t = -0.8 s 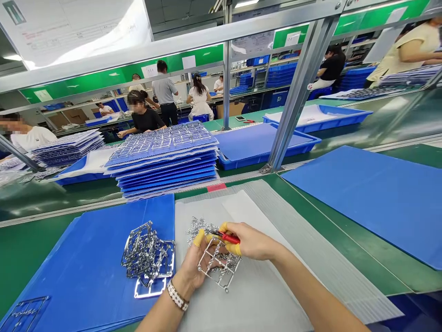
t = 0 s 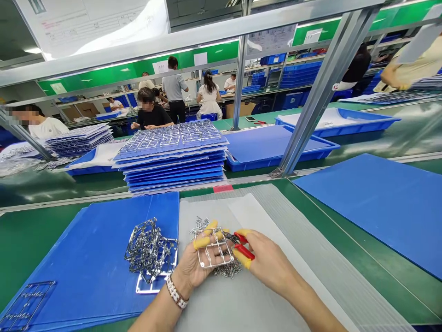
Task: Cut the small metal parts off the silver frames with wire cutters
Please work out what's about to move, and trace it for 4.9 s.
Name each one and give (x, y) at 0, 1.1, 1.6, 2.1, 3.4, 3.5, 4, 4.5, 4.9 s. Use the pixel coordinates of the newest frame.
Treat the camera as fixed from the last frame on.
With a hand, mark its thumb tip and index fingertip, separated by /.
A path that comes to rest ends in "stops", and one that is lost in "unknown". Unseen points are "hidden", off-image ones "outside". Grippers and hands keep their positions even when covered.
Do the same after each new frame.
red-handled wire cutters: (240, 245) (231, 243) (229, 245) (225, 249) (235, 250) (236, 252) (231, 250) (228, 247) (231, 247)
silver grid frame: (213, 249) (215, 247) (213, 247) (214, 248) (212, 245) (210, 243) (209, 243) (208, 241) (206, 240)
left hand: (212, 236)/(217, 222) (220, 245)/(219, 224) (220, 245)/(218, 224) (222, 248)/(217, 223) (215, 241)/(213, 223) (214, 239)/(211, 222) (214, 239)/(211, 221) (215, 241)/(209, 220) (212, 238)/(207, 219)
right hand: (238, 247)/(236, 237) (238, 246)/(236, 243) (236, 246)/(234, 243) (227, 250)/(226, 245) (238, 253)/(240, 253) (238, 254)/(240, 252) (235, 252)/(236, 250) (238, 250)/(235, 246) (238, 249)/(237, 247)

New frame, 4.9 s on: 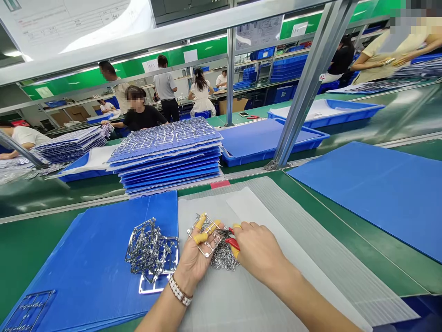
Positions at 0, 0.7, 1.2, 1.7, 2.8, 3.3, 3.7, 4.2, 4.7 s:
red-handled wire cutters: (231, 241) (222, 249) (221, 249) (220, 251) hidden hidden hidden (226, 243) (223, 240)
silver grid frame: (206, 236) (200, 233) (201, 232) (202, 232) (138, 254) (129, 250) (115, 259) stops
left hand: (211, 233)/(205, 215) (203, 228)/(208, 218) (205, 229)/(207, 220) (201, 226)/(206, 220) (142, 231)/(141, 211) (139, 232)/(148, 210) (136, 209)/(144, 196) (194, 228)/(207, 218) (200, 229)/(208, 223)
right hand: (237, 241)/(237, 239) (226, 249)/(226, 248) (227, 250)/(225, 244) (235, 253)/(229, 248) unknown

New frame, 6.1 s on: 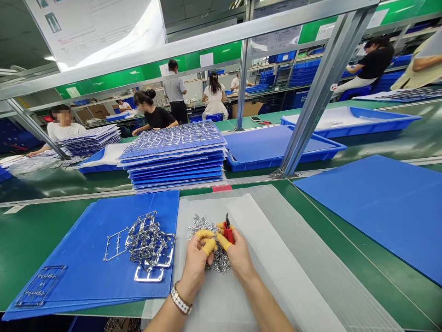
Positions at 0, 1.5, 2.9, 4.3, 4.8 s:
silver grid frame: (41, 285) (41, 285) (41, 285) (41, 285) (47, 276)
left hand: (214, 239)/(212, 234) (211, 239)/(212, 235) (211, 235)/(211, 232) (166, 265)/(175, 248) (67, 265)/(47, 257)

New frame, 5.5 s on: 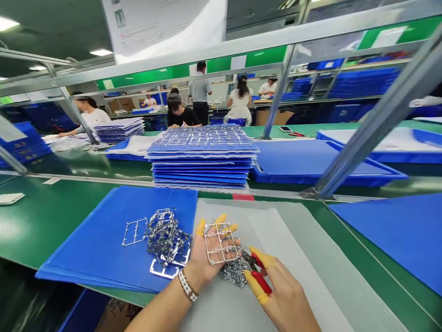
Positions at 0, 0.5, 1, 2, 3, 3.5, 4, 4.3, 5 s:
red-handled wire cutters: (257, 271) (235, 257) (232, 254) (232, 272) (223, 253) (235, 263) (230, 261) (230, 262) (234, 252)
silver grid frame: (221, 243) (225, 251) (226, 251) (223, 251) (219, 236) (218, 240) stops
left hand: (203, 219)/(225, 216) (217, 224)/(233, 225) (219, 225)/(234, 228) (216, 223)/(234, 228) (210, 223)/(222, 218) (206, 219)/(223, 218) (206, 220)/(221, 218) (206, 219)/(221, 218) (208, 221)/(225, 221)
right hand: (251, 269)/(249, 249) (238, 253)/(236, 246) (247, 252)/(239, 253) (238, 268)/(237, 267) (224, 253)/(220, 242) (239, 263)/(236, 255) (232, 261)/(232, 257) (236, 261)/(233, 257) (240, 252)/(239, 250)

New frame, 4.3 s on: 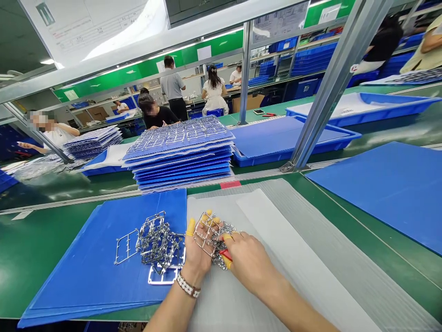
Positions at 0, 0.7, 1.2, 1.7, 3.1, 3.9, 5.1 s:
red-handled wire cutters: (225, 252) (228, 242) (236, 228) (212, 262) (223, 241) (229, 236) (232, 243)
silver grid frame: (208, 234) (209, 234) (218, 245) (213, 230) (213, 237) (215, 238) (212, 237)
left hand: (195, 216)/(210, 211) (197, 218)/(214, 213) (227, 248)/(220, 219) (196, 218)/(208, 208) (200, 219)/(215, 212) (200, 219)/(219, 215) (195, 217)/(215, 213)
right hand: (231, 250)/(227, 246) (233, 240)/(232, 238) (226, 224)/(228, 229) (222, 256)/(210, 253) (221, 243)/(225, 242) (231, 235)/(232, 231) (234, 242)/(236, 239)

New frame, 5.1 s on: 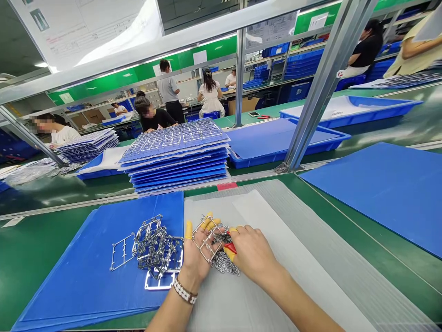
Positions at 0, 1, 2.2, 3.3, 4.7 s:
red-handled wire cutters: (229, 244) (220, 253) hidden (188, 256) (188, 262)
silver grid frame: (209, 239) (206, 236) (156, 252) hidden hidden
left hand: (191, 219)/(211, 215) (189, 221)/(206, 214) (165, 236)/(162, 215) (117, 248)/(114, 242) (109, 264)/(117, 248)
right hand: (231, 243)/(233, 241) (222, 254)/(223, 248) unknown

